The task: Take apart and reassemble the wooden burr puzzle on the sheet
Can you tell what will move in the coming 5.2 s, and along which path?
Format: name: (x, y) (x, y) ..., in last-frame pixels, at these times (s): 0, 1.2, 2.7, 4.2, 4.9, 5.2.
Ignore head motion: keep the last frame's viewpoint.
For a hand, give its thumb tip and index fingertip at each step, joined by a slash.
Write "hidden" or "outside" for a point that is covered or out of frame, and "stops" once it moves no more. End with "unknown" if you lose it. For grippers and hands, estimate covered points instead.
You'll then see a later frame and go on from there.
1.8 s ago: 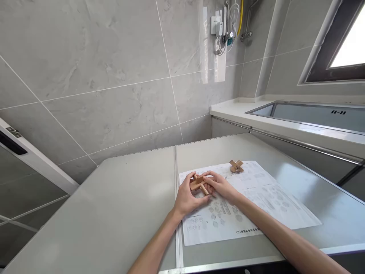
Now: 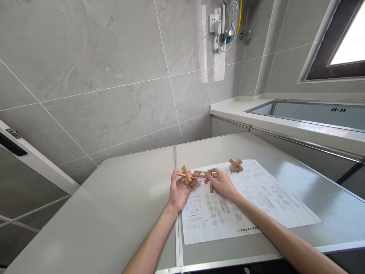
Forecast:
flat notched brown wooden puzzle piece: (199, 174) hidden hidden (195, 181) stops
flat notched brown wooden puzzle piece: (186, 174) (195, 177) (207, 177) (203, 173) (202, 178) (202, 179)
flat slotted brown wooden puzzle piece: (183, 175) (194, 182) (201, 179) (184, 180) (188, 182) (191, 182)
left hand: (176, 170)/(191, 173) (191, 175)/(199, 175) (197, 177)/(203, 174) (185, 178)/(183, 176) (190, 182)/(188, 180) (194, 184)/(192, 180)
right hand: (207, 175)/(208, 175) (198, 186)/(195, 173) (201, 182)/(201, 183) (204, 178)/(206, 182) (204, 180)/(203, 180) (204, 180)/(204, 183)

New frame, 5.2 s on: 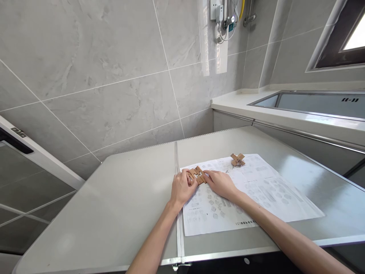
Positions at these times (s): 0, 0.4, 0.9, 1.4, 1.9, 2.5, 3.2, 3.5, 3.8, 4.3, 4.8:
notched pale wooden puzzle block: (238, 160) (238, 160) (238, 160) (238, 160) (237, 158) (217, 158) (203, 178) (202, 178) (201, 178) stops
notched pale wooden puzzle block: (240, 158) (240, 158) (240, 158) (240, 158) (241, 157) (221, 160) (207, 182) (207, 182) (205, 181) (201, 178) (202, 179)
notched pale wooden puzzle block: (235, 158) (235, 158) (235, 158) (235, 158) (235, 157) (214, 159) (197, 177) (196, 178) stops
left hand: (195, 179)/(193, 175) (205, 187)/(199, 178) (200, 181)/(195, 176) (207, 187)/(207, 187) (213, 196)/(212, 195) (213, 190)/(210, 190) (208, 189)/(207, 170) (208, 186)/(206, 174) (206, 185)/(206, 175) (199, 176)/(204, 178) (206, 184)/(202, 173)
right hand: (205, 175)/(204, 178) (205, 176)/(203, 177) (205, 176)/(202, 175) (216, 158)/(216, 165) (237, 157)/(235, 160) (217, 159)/(221, 168) (207, 180)/(219, 192) (206, 179)/(218, 191) (206, 180)/(219, 191) (202, 178)/(216, 193) (203, 182)/(210, 193)

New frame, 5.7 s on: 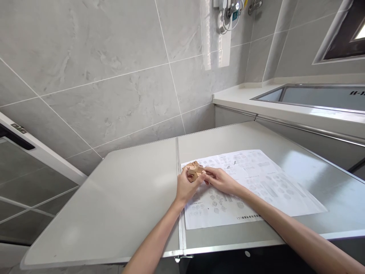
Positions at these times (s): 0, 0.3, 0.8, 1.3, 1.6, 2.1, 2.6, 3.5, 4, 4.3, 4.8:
notched pale wooden puzzle block: (197, 171) (197, 172) (199, 173) (200, 173) (200, 174) (201, 172) (203, 168) (209, 169) stops
notched pale wooden puzzle block: (200, 172) (201, 172) (204, 173) (205, 173) (206, 173) (197, 171) (192, 165) (194, 165) (199, 168) (203, 169) (217, 169)
left hand: (205, 174)/(198, 172) (193, 166)/(203, 181) (194, 165)/(209, 177) (196, 165)/(208, 180) (198, 165)/(207, 180) (194, 163)/(205, 177) (183, 160)/(194, 173) (202, 168)/(196, 164) (208, 174)/(200, 164) (209, 176)/(200, 164) (207, 174)/(198, 164)
right hand: (201, 175)/(203, 181) (202, 172)/(207, 180) (200, 185)/(197, 164) (201, 183)/(198, 165) (202, 182)/(198, 166) (201, 182)/(200, 164) (201, 176)/(203, 162) (208, 174)/(206, 162) (205, 167)/(203, 169) (208, 162)/(209, 172) (219, 158)/(218, 167)

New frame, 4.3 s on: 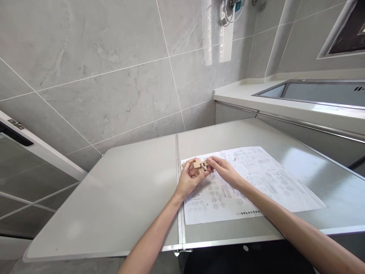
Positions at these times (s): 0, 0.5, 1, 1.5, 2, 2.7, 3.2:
notched pale wooden puzzle block: (203, 165) (216, 165) (214, 170) stops
notched pale wooden puzzle block: (198, 165) (199, 168) (203, 172) (205, 171) (216, 164) (219, 169) (218, 170)
left hand: (208, 172)/(200, 160) (207, 170)/(198, 161) (212, 176)/(203, 164) (216, 182)/(206, 165) (215, 184)/(214, 174) (216, 187)/(219, 178) (206, 178)/(205, 168)
right hand: (207, 158)/(208, 168) (219, 154)/(217, 163) (216, 161)/(217, 167) (205, 163)/(205, 167) (217, 159)/(220, 164) (219, 163)/(223, 167) (214, 162)/(217, 163)

